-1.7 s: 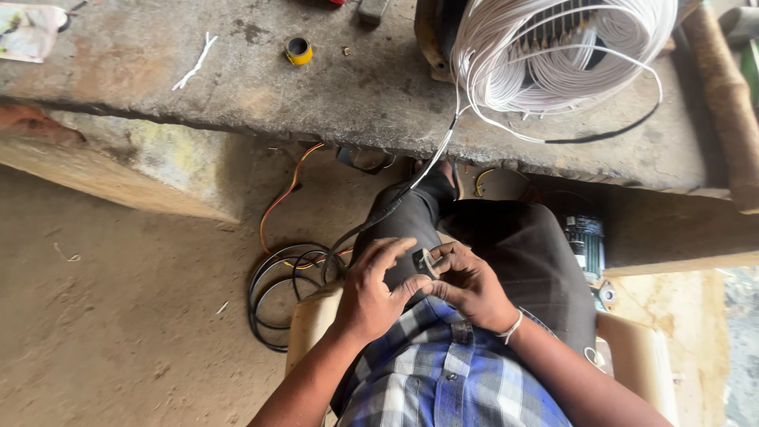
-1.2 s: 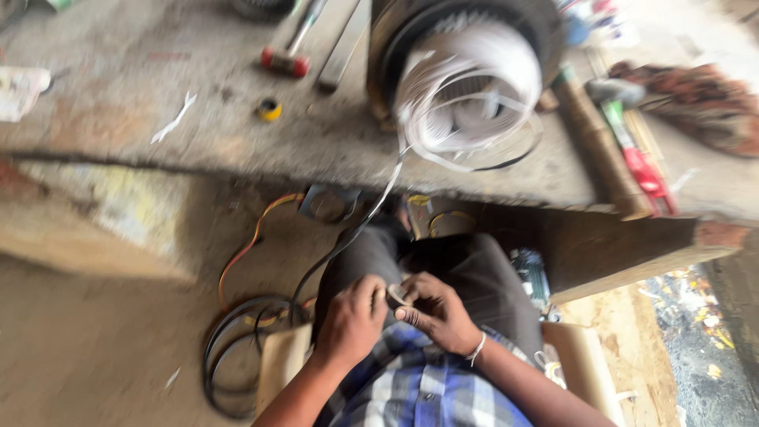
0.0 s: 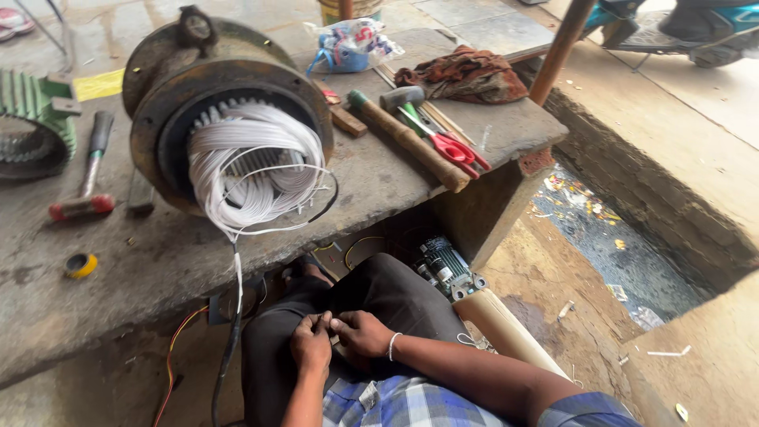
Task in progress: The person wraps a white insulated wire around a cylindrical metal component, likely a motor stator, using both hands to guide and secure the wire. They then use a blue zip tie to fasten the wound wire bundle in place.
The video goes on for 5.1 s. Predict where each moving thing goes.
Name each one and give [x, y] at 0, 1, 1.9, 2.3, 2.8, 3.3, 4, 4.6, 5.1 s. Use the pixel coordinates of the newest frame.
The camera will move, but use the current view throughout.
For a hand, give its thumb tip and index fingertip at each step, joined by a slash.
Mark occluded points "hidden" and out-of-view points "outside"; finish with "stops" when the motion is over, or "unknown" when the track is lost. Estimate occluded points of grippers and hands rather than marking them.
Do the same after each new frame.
black electrical tape roll: [331, 332] [347, 323] [341, 315] [334, 341] [339, 349] stops
left hand: [334, 296]/[336, 307] [132, 356]/[130, 356] unknown
right hand: [319, 322]/[324, 329] [337, 302]/[334, 304] [343, 332]/[328, 300] [340, 357]/[321, 323] [345, 370]/[330, 340] [345, 373]/[331, 344] [342, 372]/[330, 342] [346, 372]/[332, 342] [343, 366]/[330, 341]

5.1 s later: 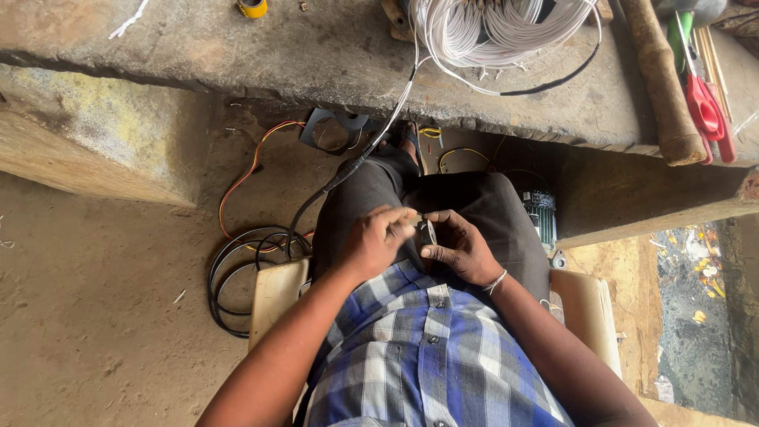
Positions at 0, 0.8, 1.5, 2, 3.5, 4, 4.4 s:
black electrical tape roll: [428, 234] [427, 239] [428, 230] [370, 150] [375, 168] [404, 129] [385, 159]
black cable spliced to white leads: [350, 168] [350, 168] [350, 168] [344, 161] [348, 152] [371, 158] [372, 159]
left hand: [416, 225]/[412, 216] [422, 217]/[419, 218] [394, 188]/[380, 175] [354, 168]/[322, 117] [344, 157]/[345, 138] [366, 151]/[363, 173] [368, 156]/[367, 183]
right hand: [423, 251]/[422, 223] [423, 255]/[418, 224] [425, 244]/[420, 209] [371, 167]/[371, 137] [385, 182]/[385, 177] [388, 129]/[396, 132] [388, 179]/[376, 145]

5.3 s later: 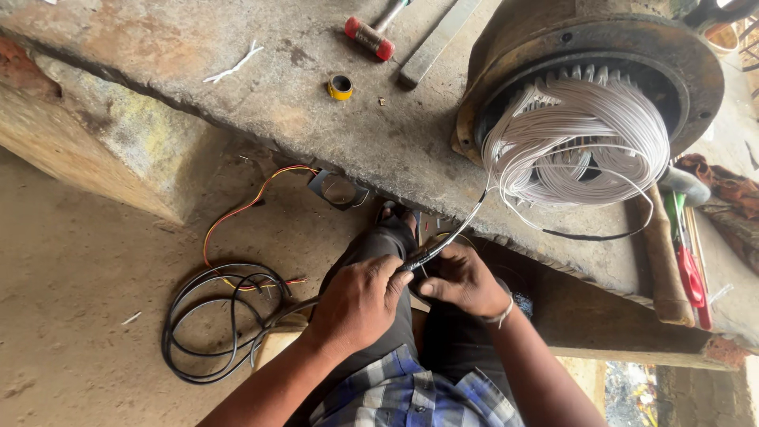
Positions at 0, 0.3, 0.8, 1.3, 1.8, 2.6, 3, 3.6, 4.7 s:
black electrical tape roll: [421, 275] [414, 260] [422, 276] [417, 265] [406, 235] [403, 238] [419, 260] [429, 276] [404, 243]
left hand: [409, 272]/[397, 273] [414, 281]/[405, 276] [408, 270]/[401, 261] [410, 269]/[402, 271] [415, 269]/[410, 265] [416, 269]/[407, 264] [408, 260]/[404, 254] [416, 266]/[409, 265] [419, 272]/[408, 268]
right hand: [424, 291]/[416, 262] [417, 281]/[421, 250] [435, 292]/[432, 243] [410, 281]/[407, 251] [408, 255]/[425, 238] [405, 250]/[416, 243] [431, 288]/[425, 240] [434, 288]/[425, 251] [407, 264]/[411, 243]

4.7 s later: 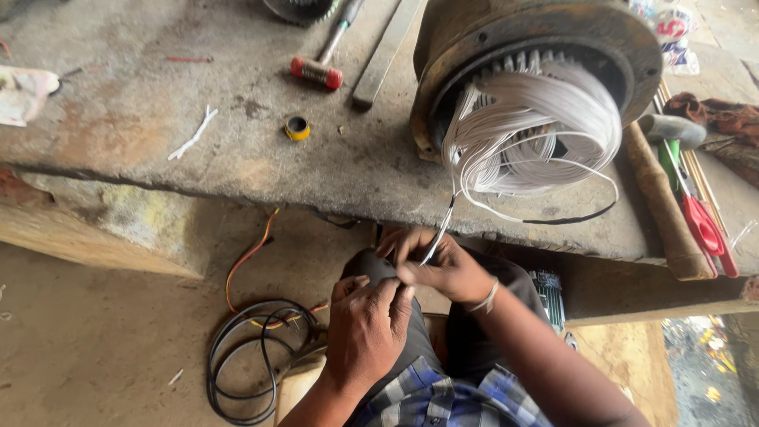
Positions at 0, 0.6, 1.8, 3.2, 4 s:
black electrical tape roll: [391, 261] [404, 255] [411, 269] [424, 273] [403, 256]
right hand: [399, 280]/[399, 259] [399, 276]/[405, 248] [427, 293]/[413, 242] [437, 297]/[410, 250] [416, 277]/[414, 235]

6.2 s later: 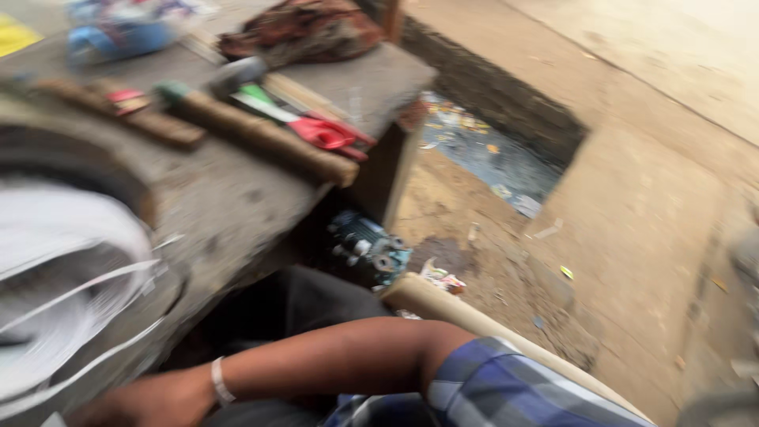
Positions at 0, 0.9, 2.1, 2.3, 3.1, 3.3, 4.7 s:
black electrical tape roll: hidden outside [144, 422] outside outside outside [123, 414]
left hand: [153, 364]/[141, 367] outside outside outside outside outside outside
right hand: outside outside outside/[127, 426] outside outside outside outside/[123, 419]

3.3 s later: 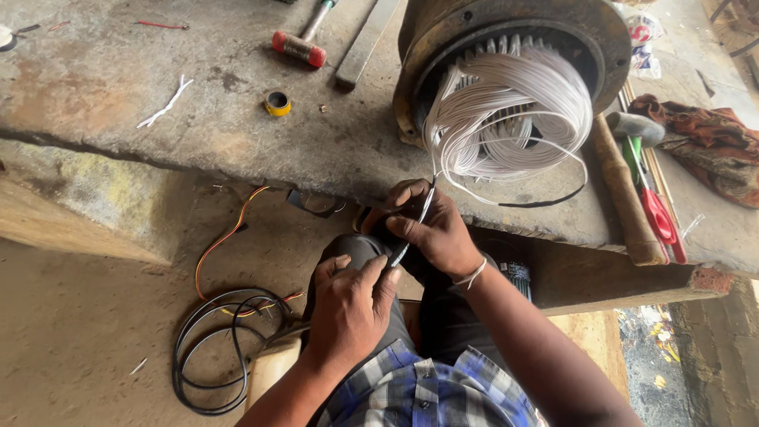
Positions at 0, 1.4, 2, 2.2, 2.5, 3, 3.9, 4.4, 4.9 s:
black electrical tape roll: [397, 213] [426, 225] [432, 233] [428, 226] [406, 208] [429, 225] [433, 224] [412, 202] [433, 220]
right hand: [397, 231]/[398, 214] [431, 248]/[416, 226] [418, 253]/[413, 229] [418, 247]/[413, 220] [404, 224]/[396, 204] [417, 247]/[411, 222] [421, 244]/[415, 221] [408, 217]/[402, 196] [421, 240]/[416, 219]

